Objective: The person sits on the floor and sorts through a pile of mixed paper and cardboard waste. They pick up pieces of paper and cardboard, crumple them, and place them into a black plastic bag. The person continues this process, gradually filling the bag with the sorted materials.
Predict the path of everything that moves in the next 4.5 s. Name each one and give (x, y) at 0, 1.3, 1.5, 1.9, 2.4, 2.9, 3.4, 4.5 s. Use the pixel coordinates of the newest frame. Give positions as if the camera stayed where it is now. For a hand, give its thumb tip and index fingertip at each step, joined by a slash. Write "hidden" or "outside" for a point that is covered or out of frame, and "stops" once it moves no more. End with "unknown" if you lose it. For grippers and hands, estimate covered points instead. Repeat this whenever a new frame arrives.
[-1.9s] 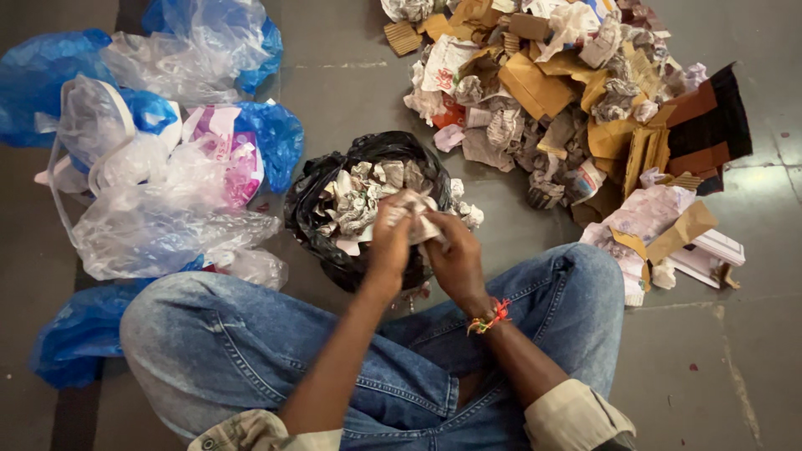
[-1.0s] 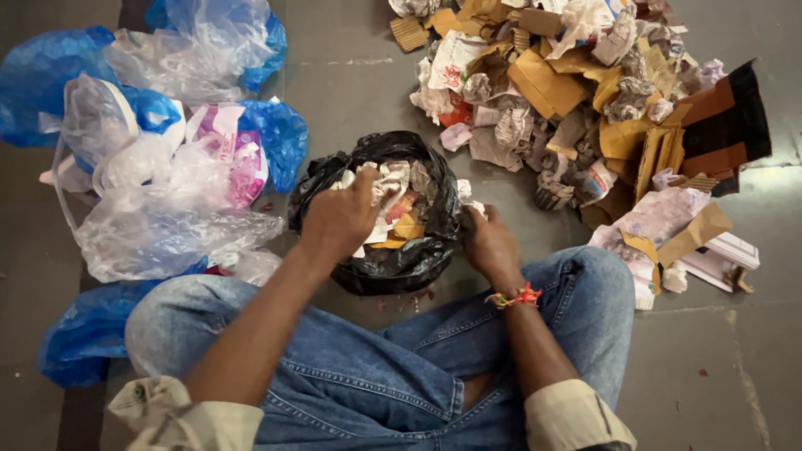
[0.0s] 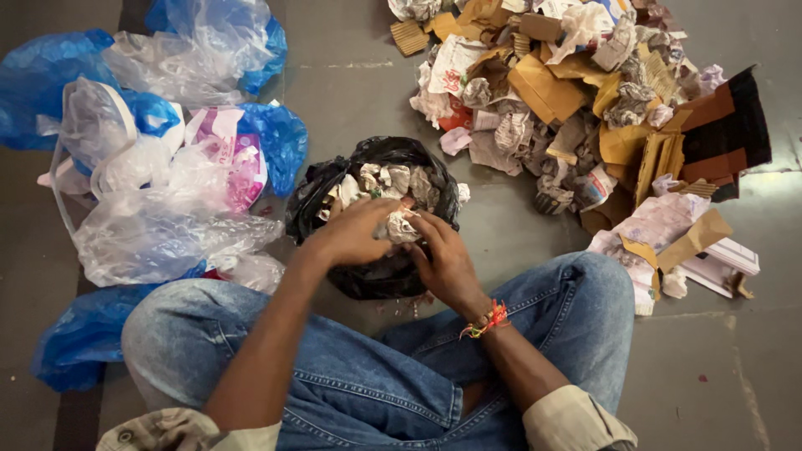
small white paper wad: (462, 193) (462, 193) (459, 200) (473, 173) hidden hidden hidden hidden
small pink paper scrap: (455, 140) (455, 140) (455, 140) (455, 140) (455, 140) (454, 150) (378, 203) hidden
large crumpled newspaper sheet: (514, 132) (514, 132) (514, 132) (514, 132) (514, 132) (514, 132) (514, 132) (478, 173)
left hand: (388, 238)/(401, 198) (383, 231)/(371, 229) (387, 226)/(391, 205) (392, 239)/(389, 237) (385, 225)/(378, 225) (377, 212)/(375, 195) (386, 221)/(383, 188) (422, 239)/(417, 188)
right hand: (408, 247)/(410, 216) (463, 223)/(462, 192) (456, 224)/(457, 201) (442, 205)/(465, 172) (461, 175)/(465, 155) (450, 175)/(447, 161) (406, 223)/(409, 188) (435, 236)/(429, 226)

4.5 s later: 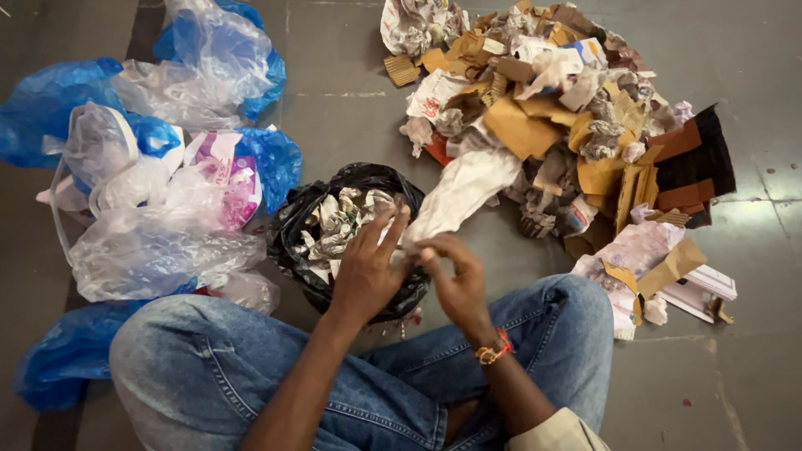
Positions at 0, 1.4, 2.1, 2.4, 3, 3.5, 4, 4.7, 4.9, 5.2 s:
black plastic bag: (350, 241) (350, 241) (350, 241) (350, 241) (369, 234) (382, 234) (378, 232) (366, 231) stops
large crumpled newspaper sheet: (459, 194) (424, 254) (374, 223) (353, 217) (374, 231) (375, 232) (374, 228) (366, 223) (376, 220) (362, 234)
left hand: (410, 257)/(404, 209) (421, 255)/(404, 216) (342, 225)/(336, 208) (317, 231)/(310, 193) (391, 248)/(362, 209) (381, 249)/(368, 213) (383, 246)/(377, 210) (371, 237)/(365, 199) (386, 236)/(368, 190) (365, 211)/(350, 173)
right hand: (422, 253)/(417, 244) (444, 240)/(444, 223) (469, 218)/(461, 218) (448, 222)/(450, 213) (411, 255)/(410, 221) (463, 229)/(468, 210) (459, 236)/(458, 220) (485, 218)/(493, 184) (487, 201)/(490, 196) (504, 193)/(511, 191)

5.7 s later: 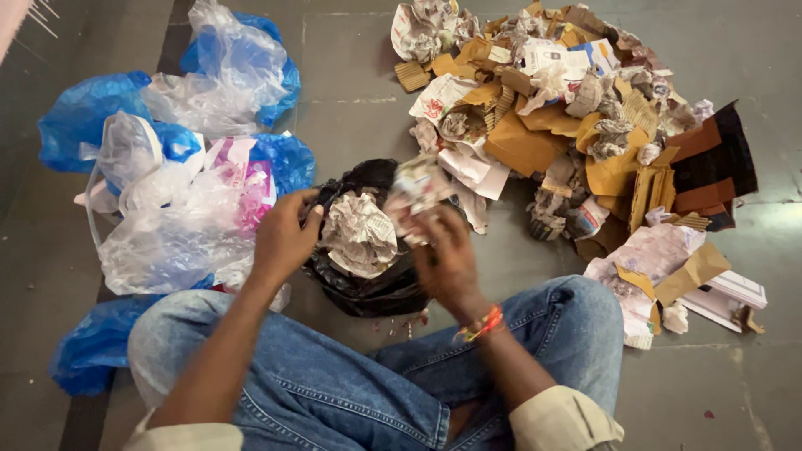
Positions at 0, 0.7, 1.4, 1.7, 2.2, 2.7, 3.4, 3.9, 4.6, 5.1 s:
black plastic bag: (370, 241) (384, 239) (383, 237) (382, 241) (382, 239) (389, 238) (387, 235) (400, 230) (392, 235) (380, 241)
crumpled paper with red and blue print: (417, 197) (384, 235) (389, 227) (389, 227) (389, 227) hidden hidden hidden hidden hidden
smooth orange-brown cardboard piece: (612, 173) (612, 173) (612, 173) (593, 155) (574, 140) (371, 224) (369, 219) (382, 214) (371, 218) (363, 190)
tan corrugated cardboard sheet: hidden hidden hidden (576, 124) (576, 124) (576, 124) (576, 124) (576, 124) (586, 121) (406, 160)
left hand: (320, 209)/(312, 189) (317, 210)/(312, 200) (310, 197)/(280, 185) (297, 189)/(277, 179) (304, 188)/(289, 179) (317, 214)/(284, 184) (299, 209)/(283, 178) (349, 212)/(355, 184) (382, 249)/(394, 233) (349, 200)/(347, 196)
right hand: (418, 244)/(423, 218) (358, 270)/(342, 246) (528, 171)/(563, 148) (573, 188)/(582, 179) (564, 174)/(567, 175) (412, 252)/(407, 241) (363, 275)/(364, 251) (517, 183)/(538, 166) (576, 163)/(593, 158) (466, 216)/(458, 200)

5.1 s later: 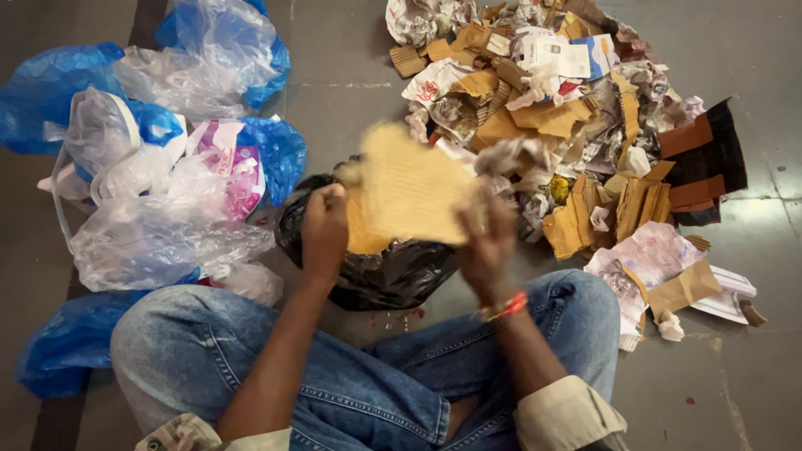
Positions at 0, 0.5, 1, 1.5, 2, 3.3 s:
black plastic bag: (373, 238) (388, 230) (382, 232) (377, 239) (375, 238) (379, 232)
tan corrugated cardboard sheet: (415, 188) (356, 219) (374, 225) (377, 235) (366, 223) (392, 226)
left hand: (341, 196)/(340, 190) (327, 190)/(319, 179) (383, 242)/(380, 217) (384, 252)/(402, 228) (373, 235)/(358, 201) (351, 221)/(332, 200)
right hand: (463, 215)/(456, 199) (405, 248)/(397, 221) (380, 308)/(390, 277) (371, 324)/(358, 317) (418, 239)/(418, 231) (498, 214)/(535, 171)

